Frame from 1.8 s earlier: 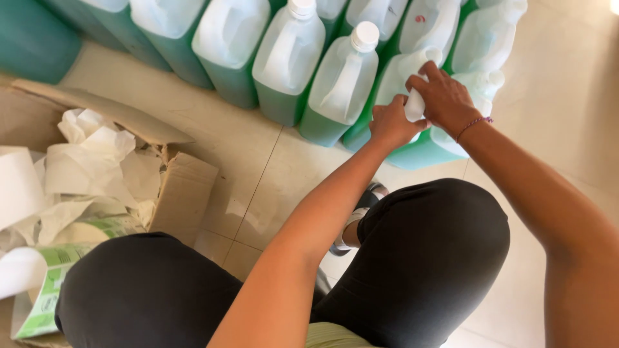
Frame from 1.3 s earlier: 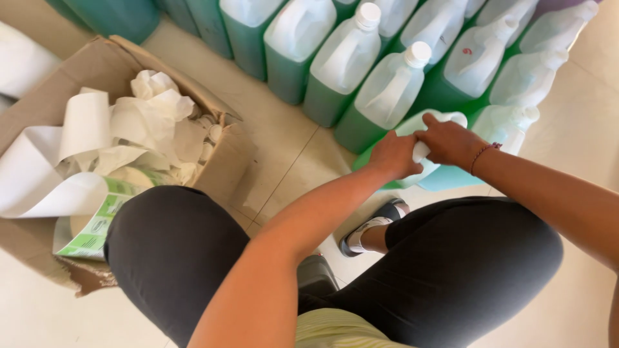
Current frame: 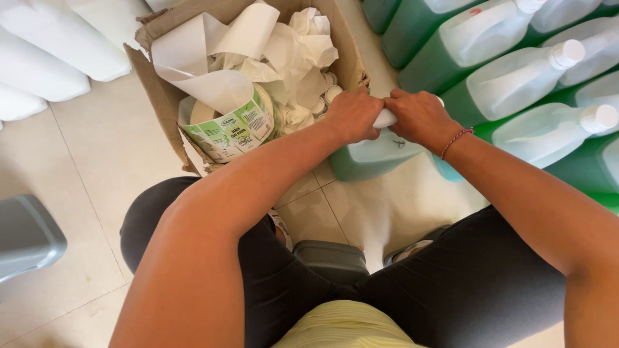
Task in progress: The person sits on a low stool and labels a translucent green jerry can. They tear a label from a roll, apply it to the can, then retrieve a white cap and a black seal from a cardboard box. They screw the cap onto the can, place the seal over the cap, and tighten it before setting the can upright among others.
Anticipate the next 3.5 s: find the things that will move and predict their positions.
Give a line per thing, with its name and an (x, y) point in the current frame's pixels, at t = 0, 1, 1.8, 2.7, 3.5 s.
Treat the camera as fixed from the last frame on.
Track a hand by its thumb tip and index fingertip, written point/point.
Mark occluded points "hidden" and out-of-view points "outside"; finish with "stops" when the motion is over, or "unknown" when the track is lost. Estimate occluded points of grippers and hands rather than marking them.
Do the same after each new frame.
translucent jerry can of green liquid: (377, 147) (399, 126) (405, 110) stops
green and white product label: hidden hidden hidden (263, 85) (244, 80)
roll of green labels: (232, 121) (232, 121) (231, 121) (225, 127) (211, 129)
left hand: (370, 133)/(370, 118) (394, 85)/(399, 59) (255, 81)/(239, 77) (282, 57)/(270, 60) (243, 28)/(251, 38)
right hand: (392, 127)/(389, 113) (419, 105)/(421, 88) (317, 90)/(321, 82) (293, 71)/(287, 50) (245, 58)/(246, 36)

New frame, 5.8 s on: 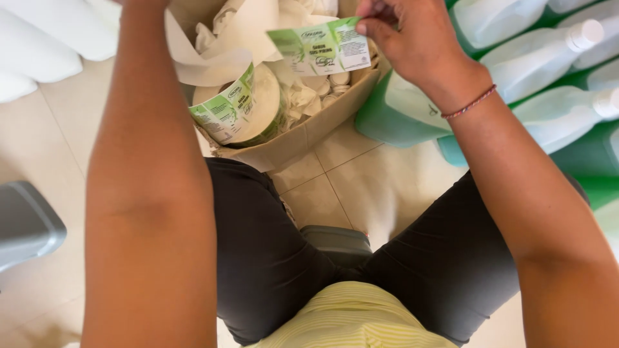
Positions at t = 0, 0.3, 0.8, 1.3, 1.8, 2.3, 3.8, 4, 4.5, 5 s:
green and white product label: (321, 47) (391, 29) (487, 49) (479, 80) (411, 149) (414, 143) (417, 137) stops
right hand: (363, 26)/(365, 18) (447, 14)/(452, 12) unknown

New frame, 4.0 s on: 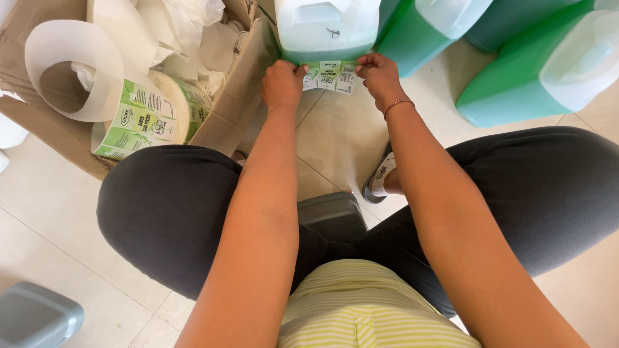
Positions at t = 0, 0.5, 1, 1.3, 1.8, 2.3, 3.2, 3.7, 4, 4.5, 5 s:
green and white product label: (329, 76) (330, 75) (333, 73) (335, 71) (340, 70) (347, 71) (335, 68) (326, 73) (325, 76) (329, 75) (319, 72)
left hand: (306, 68)/(298, 74) (303, 69)/(295, 74) (312, 80)/(315, 72) (313, 78)/(317, 71) (322, 75)/(327, 68) (332, 76)/(339, 67) (316, 89)/(324, 75) (307, 89)/(314, 80) (305, 95)/(312, 86) (299, 100)/(297, 92) (287, 95)/(288, 87)
right hand: (357, 68)/(358, 65) (358, 69)/(358, 65) (359, 68)/(358, 64) (359, 68)/(358, 63) (362, 68)/(361, 62) (365, 71)/(365, 62) (353, 79)/(350, 74) (343, 77)/(334, 77) (341, 87)/(332, 86) (316, 96)/(308, 88) (347, 80)/(341, 77)

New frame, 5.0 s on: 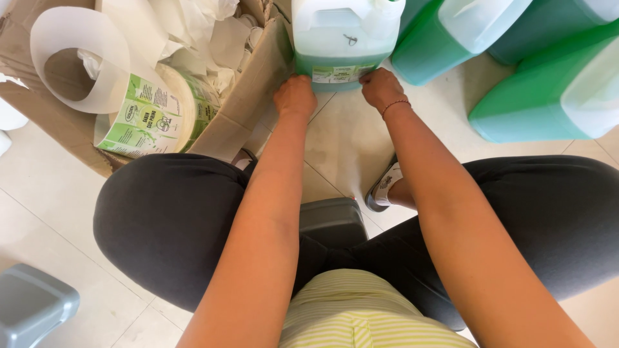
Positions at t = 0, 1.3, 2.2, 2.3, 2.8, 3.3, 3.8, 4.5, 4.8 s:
green and white product label: (340, 74) (337, 88) stops
white screw cap: hidden hidden hidden hidden hidden hidden (211, 32) (234, 20) (227, 2)
crumpled white backing paper: (192, 21) hidden (204, 36) (205, 36) (199, 25) (190, 17) (188, 11) stops
left hand: (304, 95)/(307, 87) (262, 44)/(266, 35) (235, 114)/(230, 102) (240, 108)/(230, 97) (260, 85)/(262, 77) (242, 68)/(241, 58) (191, 16)/(185, 16) (235, 82)/(238, 75) (243, 78)/(245, 77)
right hand: (367, 84)/(361, 81) (258, 23)/(252, 18) (226, 45)/(228, 48) (228, 47)/(230, 49) (231, 59)/(213, 50) (225, 36)/(217, 22) (215, 24)/(210, 18) (221, 5)/(220, 9) outside

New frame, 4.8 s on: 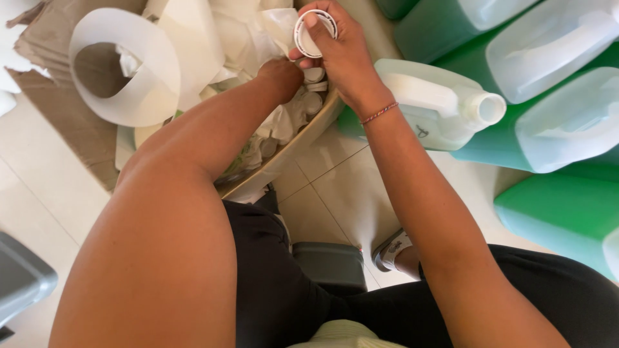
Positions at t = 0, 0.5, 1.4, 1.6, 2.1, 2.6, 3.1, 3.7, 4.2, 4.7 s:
white screw cap: (315, 33) (308, 29) (324, 30) (339, 38) (449, 11) (510, 86) (510, 80) (512, 82) (523, 88) (519, 82)
small translucent seal plug: hidden hidden hidden (304, 41) (404, 28) (475, 85) (479, 80) (479, 79) hidden hidden
left hand: (287, 90)/(288, 89) (311, 67)/(313, 61) (314, 65)/(317, 57) (306, 47)/(313, 36) (408, 25)/(403, 9) (464, 95)/(467, 80) (465, 98)/(463, 84) (464, 100)/(468, 78) (510, 52)/(508, 45) (504, 69)/(473, 85)
right hand: (309, 16)/(302, 19) (305, 7)/(291, 9) outside/(315, 14) outside/(326, 23) outside/(447, 3) (485, 86)/(486, 76) (482, 80)/(484, 73) (484, 82)/(485, 80) (536, 56)/(513, 73) (545, 40)/(510, 63)

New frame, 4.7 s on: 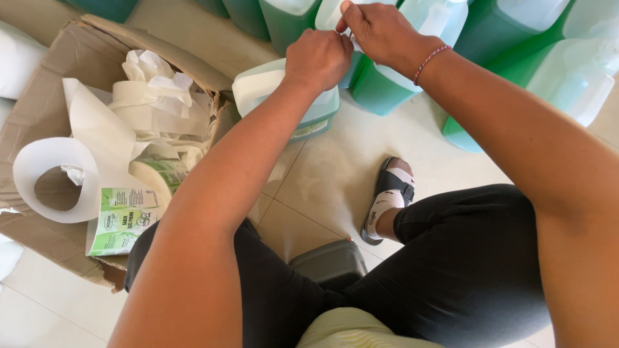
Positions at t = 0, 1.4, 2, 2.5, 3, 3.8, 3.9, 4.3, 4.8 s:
white screw cap: (356, 43) hidden hidden hidden hidden (341, 61) stops
left hand: (343, 38)/(334, 62) (343, 52)/outside (342, 50)/outside (326, 78)/(318, 24) (310, 57)/(303, 50) (311, 54)/(308, 46) stops
right hand: (344, 3)/(343, 31) (341, 49)/(334, 38) (340, 51)/(330, 40) (322, 55)/(317, 49) (321, 55)/(320, 48) (313, 56)/(318, 50) stops

